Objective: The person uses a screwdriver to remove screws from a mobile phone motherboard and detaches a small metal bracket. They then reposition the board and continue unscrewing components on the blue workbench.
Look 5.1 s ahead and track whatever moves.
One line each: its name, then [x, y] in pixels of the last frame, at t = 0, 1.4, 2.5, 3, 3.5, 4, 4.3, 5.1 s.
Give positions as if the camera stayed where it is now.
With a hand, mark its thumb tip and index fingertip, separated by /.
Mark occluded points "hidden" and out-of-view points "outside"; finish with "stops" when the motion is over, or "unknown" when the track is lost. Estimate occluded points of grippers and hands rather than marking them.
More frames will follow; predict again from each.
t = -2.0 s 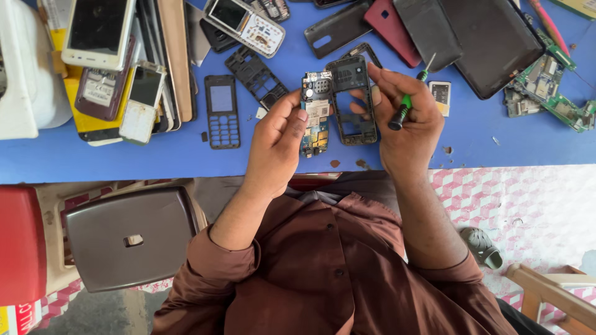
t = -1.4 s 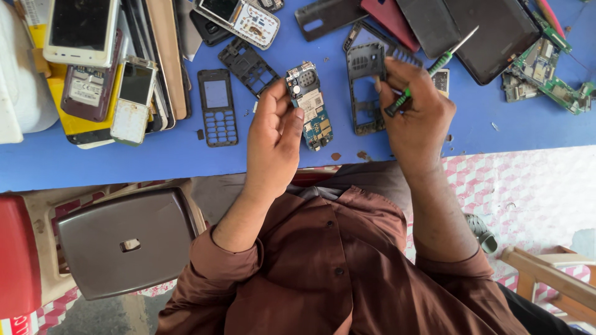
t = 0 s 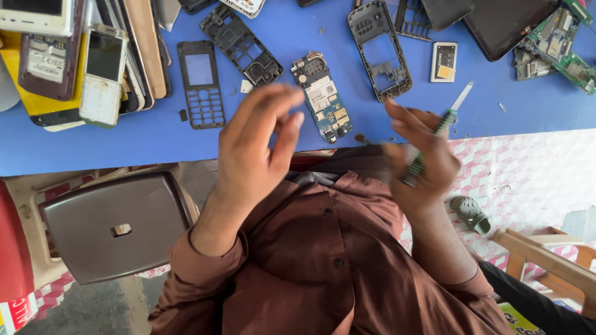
blue phone motherboard with screen: [322, 97] [322, 97] [332, 99] [338, 101] [343, 107] [345, 104] stops
green and black screwdriver: [438, 136] hidden hidden [408, 144] [382, 142] [378, 150] [379, 150] [388, 143]
left hand: [300, 116]/[299, 97] [335, 153]/[300, 62] [340, 146]/[295, 58] [336, 138]/[299, 58] [317, 121]/[313, 67] [316, 114]/[311, 75] stops
right hand: [386, 142]/[401, 127] [586, 286]/[559, 234] [519, 222]/[485, 160] [454, 168]/[409, 112] [387, 136]/[378, 129] [382, 144]/[371, 138] [384, 145]/[371, 138] [403, 140]/[382, 134]

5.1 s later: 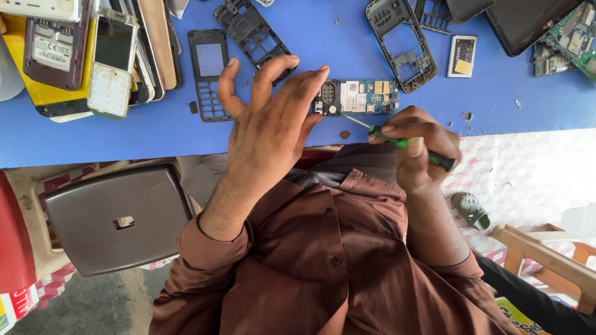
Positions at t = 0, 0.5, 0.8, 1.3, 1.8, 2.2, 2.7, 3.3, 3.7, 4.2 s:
blue phone motherboard with screen: [357, 97] [356, 93] [356, 91] [357, 86] [360, 83] [357, 88] [356, 90] [352, 90] stops
green and black screwdriver: [399, 141] [368, 152] [365, 152] [341, 155] [335, 155] [342, 156] [367, 210] [387, 167] [402, 126] [396, 68]
left hand: [321, 110]/[325, 70] [321, 113]/[322, 68] [323, 113]/[323, 70] [326, 112]/[321, 76] [324, 108]/[322, 88] [319, 112]/[323, 90] [321, 112]/[321, 90] [321, 113]/[315, 70] [317, 110]/[316, 61] [310, 106]/[317, 46]
right hand: [415, 138]/[392, 132] [370, 147]/[363, 139] [362, 146]/[358, 140] [329, 163]/[332, 148] [322, 160]/[312, 151] [331, 165]/[328, 153] [360, 253]/[349, 238] [363, 205]/[365, 178] [414, 131]/[380, 116] [357, 88]/[367, 78]

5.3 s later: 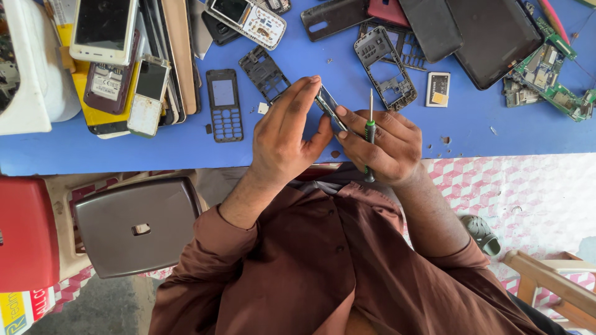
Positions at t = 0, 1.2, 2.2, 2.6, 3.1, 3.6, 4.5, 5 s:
blue phone motherboard with screen: [333, 110] [344, 114] [347, 110] [349, 112] [355, 92] [333, 86] [318, 111] [322, 116]
green and black screwdriver: [370, 135] [374, 116] [373, 113] [379, 115] [386, 107] [385, 114] [394, 132] [392, 126]
left hand: [324, 113]/[315, 79] [333, 114]/[328, 81] [336, 114]/[328, 74] [360, 144]/[334, 74] [364, 157]/[349, 102] [307, 124]/[323, 82] [320, 110]/[326, 96] [327, 111]/[325, 103]
right hand: [339, 125]/[349, 132] [355, 127]/[350, 109] [353, 124]/[353, 101] [358, 123]/[364, 96] [366, 119]/[375, 79] [362, 131]/[366, 101] [380, 119]/[385, 115] [375, 108]/[378, 112]

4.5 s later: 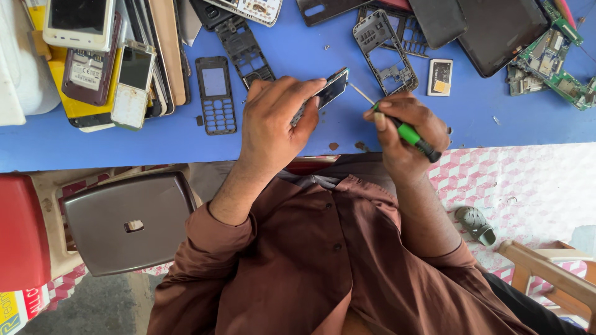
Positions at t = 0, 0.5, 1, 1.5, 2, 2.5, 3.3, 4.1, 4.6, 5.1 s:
blue phone motherboard with screen: [314, 100] [318, 106] [318, 107] [316, 107] [320, 106] [322, 106] stops
green and black screwdriver: [394, 123] [391, 116] [398, 113] [399, 106] [402, 104] [397, 121] [367, 148] [383, 132] [369, 148] [370, 151]
left hand: [315, 99]/[322, 84] [323, 101]/[321, 92] [325, 101]/[321, 96] [321, 97]/[318, 93] [336, 109]/[332, 89] [338, 109]/[334, 94] [336, 107]/[331, 93] [337, 113]/[333, 101] stops
right hand: [379, 109]/[384, 104] [374, 97]/[376, 102] [385, 93]/[383, 98] [377, 94]/[383, 98] [382, 95]/[385, 93] [368, 105]/[379, 104] [341, 132]/[352, 120] [356, 114]/[359, 105] [349, 124]/[355, 119] [350, 122]/[356, 118]

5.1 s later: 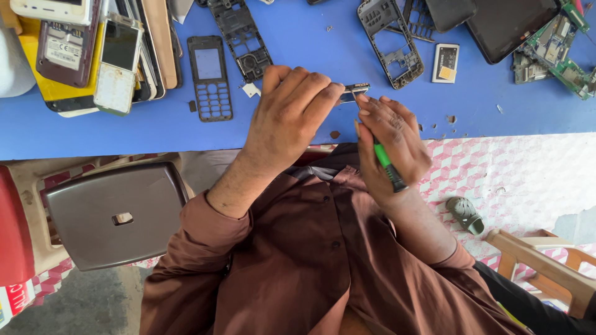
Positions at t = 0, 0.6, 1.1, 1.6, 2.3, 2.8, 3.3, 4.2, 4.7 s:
blue phone motherboard with screen: [328, 96] [330, 94] [327, 93] [327, 93] [331, 88] [336, 98] [354, 79] [341, 87] [341, 88]
green and black screwdriver: [377, 144] [375, 141] [362, 144] [375, 146] [433, 111] [407, 98] [447, 89] [432, 96] [427, 94]
left hand: [339, 99]/[337, 89] [336, 98]/[338, 85] [336, 94]/[336, 84] [341, 99]/[335, 88] [336, 98]/[336, 98] [350, 114]/[341, 119] [349, 98]/[316, 39] [340, 97]/[340, 70] [342, 97]/[336, 67]
right hand: [356, 113]/[363, 109] [353, 115]/[362, 107] [344, 119]/[352, 113] [350, 139]/[365, 115] [407, 110]/[409, 98] [350, 127]/[376, 95] [375, 115]/[416, 82] [355, 111]/[394, 89] [361, 116]/[391, 91]

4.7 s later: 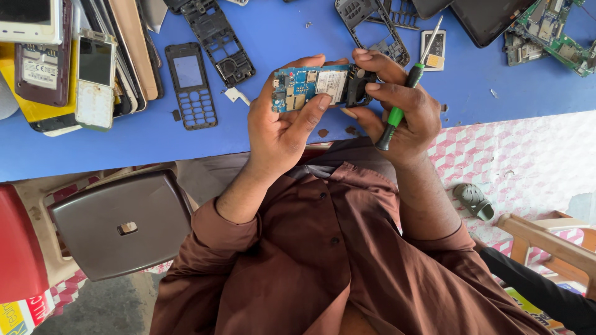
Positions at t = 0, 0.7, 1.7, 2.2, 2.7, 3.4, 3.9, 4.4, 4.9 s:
blue phone motherboard with screen: [321, 87] [324, 95] [329, 100] [333, 104] [337, 100] [344, 96] [343, 90] [339, 80] [341, 79]
green and black screwdriver: [409, 87] [414, 89] [424, 90] [418, 78] [423, 75] [441, 82] [440, 81] [426, 87] [423, 82]
left hand: [324, 96]/[315, 66] [326, 102]/[320, 71] [329, 109]/[330, 90] [332, 117]/[338, 106] [333, 110]/[335, 98] [338, 101]/[337, 93] [337, 93]/[328, 97] [325, 83]/[320, 97] [327, 86]/[322, 96]
right hand: [345, 114]/[372, 87] [340, 116]/[381, 87] [365, 108]/[392, 82] [362, 110]/[386, 66] [383, 96]/[394, 76] [394, 106]/[408, 87] [388, 95]/[413, 73] [375, 90]/[398, 77] [385, 85]/[396, 68]

